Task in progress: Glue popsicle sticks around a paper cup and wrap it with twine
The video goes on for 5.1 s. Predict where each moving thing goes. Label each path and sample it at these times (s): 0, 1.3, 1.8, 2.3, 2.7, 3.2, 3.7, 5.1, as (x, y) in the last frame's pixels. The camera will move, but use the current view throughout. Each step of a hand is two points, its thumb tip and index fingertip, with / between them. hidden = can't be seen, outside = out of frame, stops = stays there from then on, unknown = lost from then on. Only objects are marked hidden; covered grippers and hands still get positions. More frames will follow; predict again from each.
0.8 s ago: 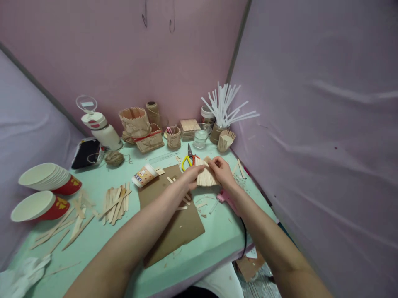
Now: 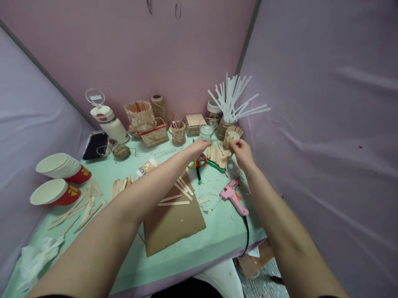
paper cup covered with popsicle sticks: (233, 136) (233, 136) (230, 138) (224, 143) (166, 178) (140, 177) (142, 177) (161, 179)
small white glue bottle: (146, 168) (149, 169) (153, 162) (154, 158) (149, 158) stops
wooden popsicle stick: (170, 198) (170, 198) (170, 198) (170, 198) (167, 200) (163, 204) (174, 183) (164, 174)
left hand: (214, 143)/(213, 140) (149, 175)/(146, 162) (152, 168)/(150, 154) (166, 167)/(156, 150) (170, 189)/(169, 172) (136, 183)/(150, 174) (137, 181)/(148, 173) (161, 188)/(159, 172)

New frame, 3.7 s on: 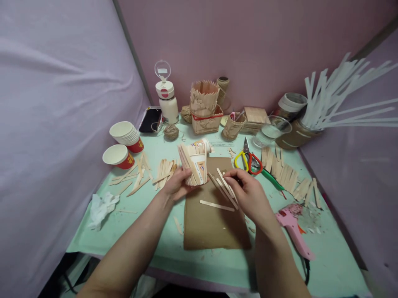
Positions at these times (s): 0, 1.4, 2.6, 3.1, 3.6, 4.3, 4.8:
paper cup covered with popsicle sticks: (194, 165) (209, 172) (204, 166) stops
wooden popsicle stick: (226, 183) (218, 169) (208, 173) (205, 175) hidden hidden hidden
left hand: (193, 170)/(199, 162) (213, 184)/(208, 164) (212, 182)/(201, 162) (209, 179)/(198, 162) (208, 183)/(202, 162) (210, 181)/(205, 171) (211, 180)/(205, 167)
right hand: (226, 176)/(224, 179) (220, 177)/(218, 181) (214, 181)/(210, 183) (217, 181)/(212, 180) (210, 182)/(208, 182) (211, 180)/(208, 181) (210, 178)/(209, 182)

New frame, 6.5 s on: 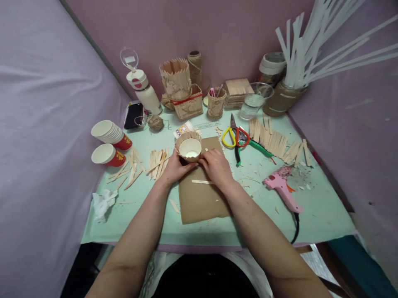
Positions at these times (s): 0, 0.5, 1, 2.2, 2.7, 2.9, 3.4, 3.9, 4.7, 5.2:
paper cup covered with popsicle sticks: (190, 148) (187, 147) (179, 145) (188, 154) (245, 168) (246, 170) (233, 167) (193, 153) (199, 154) (199, 154)
pink hot glue gun: (280, 188) (280, 188) (280, 188) (276, 182) (309, 194) (311, 194) (322, 191) (233, 190) (222, 190) (221, 190)
wooden popsicle stick: hidden hidden (206, 158) (259, 187) stops
left hand: (199, 164)/(191, 148) (197, 159)/(193, 154) (185, 152)/(181, 143) (188, 157)/(196, 150) (247, 164)/(254, 165) (249, 166)/(253, 166) (239, 171)/(241, 161) (200, 168)/(198, 152) (202, 173)/(197, 156) (202, 173)/(197, 155)
right hand: (199, 158)/(199, 161) (197, 159)/(198, 163) (214, 168)/(211, 171) (270, 184)/(280, 183) (311, 203)/(318, 197) unknown

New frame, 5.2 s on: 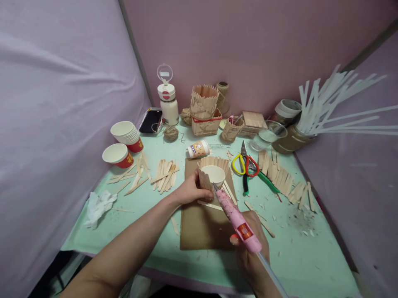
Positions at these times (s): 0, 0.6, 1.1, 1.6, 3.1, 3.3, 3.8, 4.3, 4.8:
paper cup covered with popsicle sticks: (213, 175) (212, 175) (208, 173) (204, 172) (201, 166) (201, 165) (203, 168) (206, 171) (209, 171)
pink hot glue gun: (239, 222) (243, 226) (243, 233) (238, 235) (304, 222) (305, 224) (305, 233) stops
wooden popsicle stick: (261, 220) (261, 220) (261, 220) (261, 220) (261, 220) (261, 220) (254, 210) (215, 176) (211, 175)
left hand: (215, 197)/(210, 175) (215, 195)/(210, 173) (210, 189)/(208, 168) (205, 183)/(206, 165) (203, 177)/(202, 162) (204, 177)/(202, 164) (207, 180)/(207, 163) (211, 185)/(206, 167) (215, 188)/(208, 168)
right hand: (234, 237)/(228, 222) (238, 239)/(230, 226) (239, 240)/(230, 224) (234, 240)/(226, 219) (301, 225)/(312, 225) (294, 224)/(302, 219) (266, 220)/(261, 224) (225, 185)/(221, 187) (220, 184)/(216, 185)

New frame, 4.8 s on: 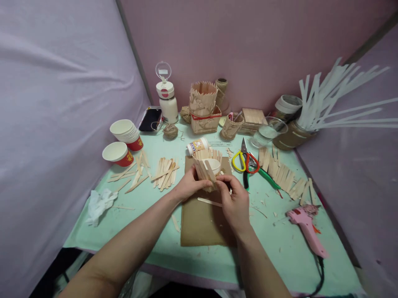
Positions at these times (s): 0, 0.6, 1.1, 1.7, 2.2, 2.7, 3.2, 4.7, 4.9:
left hand: (214, 185)/(207, 165) (214, 183)/(206, 165) (215, 182)/(207, 165) (213, 178)/(209, 165) (214, 180)/(204, 164) (215, 183)/(203, 165) (214, 180)/(204, 165) (211, 177)/(202, 164) (211, 177)/(202, 165)
right hand: (219, 180)/(216, 181) (216, 181)/(213, 182) (217, 181)/(213, 182) (212, 187)/(210, 176) (213, 186)/(210, 181) (215, 186)/(212, 181) stops

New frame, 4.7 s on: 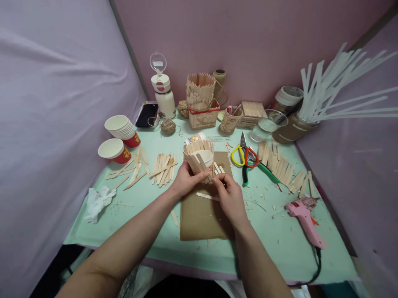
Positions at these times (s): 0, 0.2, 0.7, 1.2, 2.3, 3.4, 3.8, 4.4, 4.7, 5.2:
wooden popsicle stick: (203, 164) (202, 164) (201, 163) (202, 164) (201, 164) (200, 165) (199, 166) (198, 164) (195, 163) (192, 162)
left hand: (209, 172)/(200, 159) (209, 172)/(201, 160) (210, 171)/(201, 161) (210, 171)/(203, 161) (207, 168)/(197, 158) (206, 166)/(201, 158) (205, 166)/(202, 158) (205, 165)/(198, 155) (204, 163)/(198, 151) (199, 159)/(194, 150)
right hand: (214, 178)/(213, 182) (213, 178)/(213, 183) (212, 177)/(214, 183) (212, 180)/(212, 171) (211, 182)/(206, 170) (210, 183)/(205, 169) (210, 183)/(204, 169) (212, 183)/(208, 169) (227, 176)/(230, 171) (243, 179)/(245, 177)

